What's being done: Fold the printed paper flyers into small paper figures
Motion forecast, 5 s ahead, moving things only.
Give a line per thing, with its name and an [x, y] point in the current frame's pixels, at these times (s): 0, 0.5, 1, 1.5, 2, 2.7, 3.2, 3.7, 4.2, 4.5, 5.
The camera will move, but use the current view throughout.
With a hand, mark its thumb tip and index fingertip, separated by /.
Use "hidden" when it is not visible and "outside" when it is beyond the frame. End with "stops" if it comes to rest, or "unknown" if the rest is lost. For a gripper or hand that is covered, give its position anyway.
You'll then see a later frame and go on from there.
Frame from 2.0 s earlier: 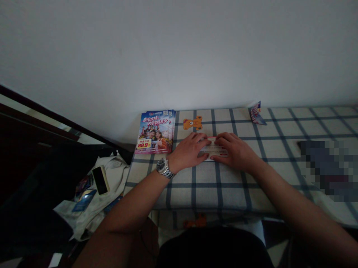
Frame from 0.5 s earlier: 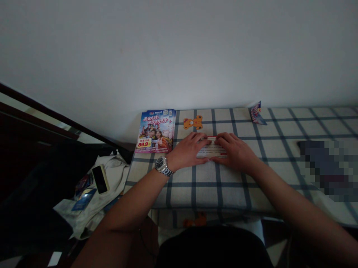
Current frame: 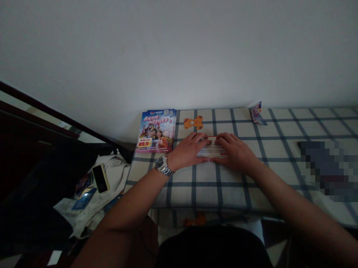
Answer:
left hand: [209, 159]/[212, 143] [209, 160]/[212, 143] [212, 159]/[211, 142] [204, 142]/[206, 139] [203, 142]/[207, 135] [205, 145]/[208, 133] [204, 144]/[205, 136] [204, 144]/[204, 136] [207, 147]/[209, 139] [211, 159]/[215, 148] [214, 159]/[219, 150]
right hand: [213, 158]/[214, 145] [213, 159]/[214, 145] [215, 156]/[214, 142] [220, 147]/[215, 138] [221, 151]/[210, 143] [219, 151]/[213, 145] [219, 151]/[213, 145] [223, 152]/[217, 144] [223, 153]/[217, 145] [222, 152]/[217, 144] [225, 148]/[218, 142]

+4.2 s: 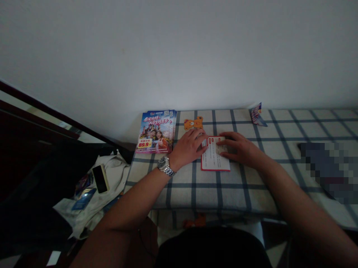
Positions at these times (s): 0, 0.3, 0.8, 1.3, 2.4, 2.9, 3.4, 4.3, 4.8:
left hand: [207, 148]/[210, 140] [211, 159]/[215, 148] [214, 160]/[220, 151] [217, 161]/[226, 153] [218, 162]/[229, 154] [217, 161]/[229, 154] [217, 161]/[229, 153] [217, 162]/[224, 150] [216, 162]/[221, 152]
right hand: [223, 154]/[217, 145] [222, 153]/[217, 145] [225, 149]/[218, 143] [227, 147]/[222, 144] [227, 146]/[228, 146] [227, 136]/[226, 137] [228, 136]/[226, 137] [227, 143]/[225, 141] [229, 155]/[227, 148]

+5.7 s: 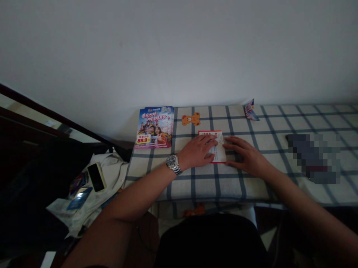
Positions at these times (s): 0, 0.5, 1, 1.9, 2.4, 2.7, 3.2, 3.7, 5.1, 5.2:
red and white printed paper flyer: [212, 147] [210, 144] [207, 139] stops
right hand: [227, 162]/[223, 147] [226, 158]/[222, 144] [220, 148]/[218, 138] [219, 139]/[218, 136] [221, 149]/[217, 138] [221, 151]/[217, 138] [220, 139]/[219, 138] [218, 127]/[219, 128] [218, 135]/[216, 132] [218, 135]/[216, 133]

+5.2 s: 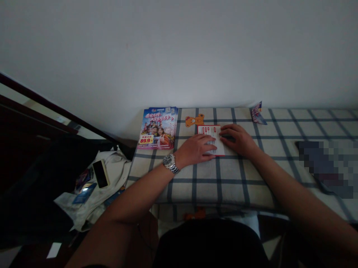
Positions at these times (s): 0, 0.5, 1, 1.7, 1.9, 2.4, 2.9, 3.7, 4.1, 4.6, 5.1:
left hand: [215, 157]/[216, 149] [215, 149]/[215, 148] [214, 146]/[212, 145] [206, 140]/[208, 134] [207, 140]/[210, 133] [206, 139]/[209, 133] [207, 141]/[210, 133] [207, 141]/[209, 136] stops
right hand: [222, 138]/[220, 135] [223, 138]/[219, 136] [220, 147]/[218, 148] [222, 143]/[221, 141] [221, 141]/[221, 136] [220, 139]/[218, 133] [219, 140]/[218, 133] [219, 142]/[220, 138] [220, 139]/[219, 137] [222, 139]/[219, 136] [222, 137]/[222, 135]

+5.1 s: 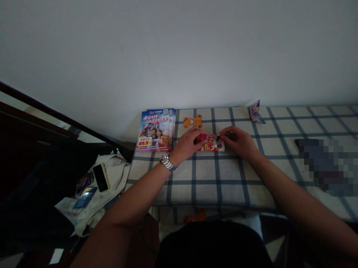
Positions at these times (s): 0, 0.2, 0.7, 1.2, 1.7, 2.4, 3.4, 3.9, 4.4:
red and white printed paper flyer: [211, 143] [212, 142] [212, 143] [212, 141] [215, 153] [215, 154] [217, 157] [216, 158] [214, 151]
left hand: [206, 141]/[209, 136] [206, 140]/[209, 136] [207, 140]/[207, 137] [207, 139]/[206, 136] [213, 143]/[211, 142] [214, 144]/[210, 145] [212, 144]/[212, 141] [212, 144]/[212, 142] [208, 138]/[206, 137]
right hand: [220, 137]/[221, 135] [220, 137]/[221, 134] [221, 136]/[223, 133] [222, 135]/[222, 135] [219, 141]/[220, 142] [217, 142]/[218, 142] [217, 144]/[217, 144] [217, 144]/[216, 144] [220, 138]/[218, 140]

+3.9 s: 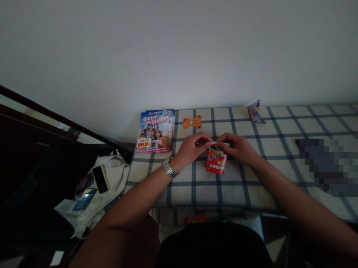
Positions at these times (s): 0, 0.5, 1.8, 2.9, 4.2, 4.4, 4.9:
red and white printed paper flyer: [216, 159] [214, 152] stops
left hand: [212, 144]/[212, 143] [207, 139]/[206, 138] stops
right hand: [217, 144]/[216, 145] [220, 138]/[218, 140] stops

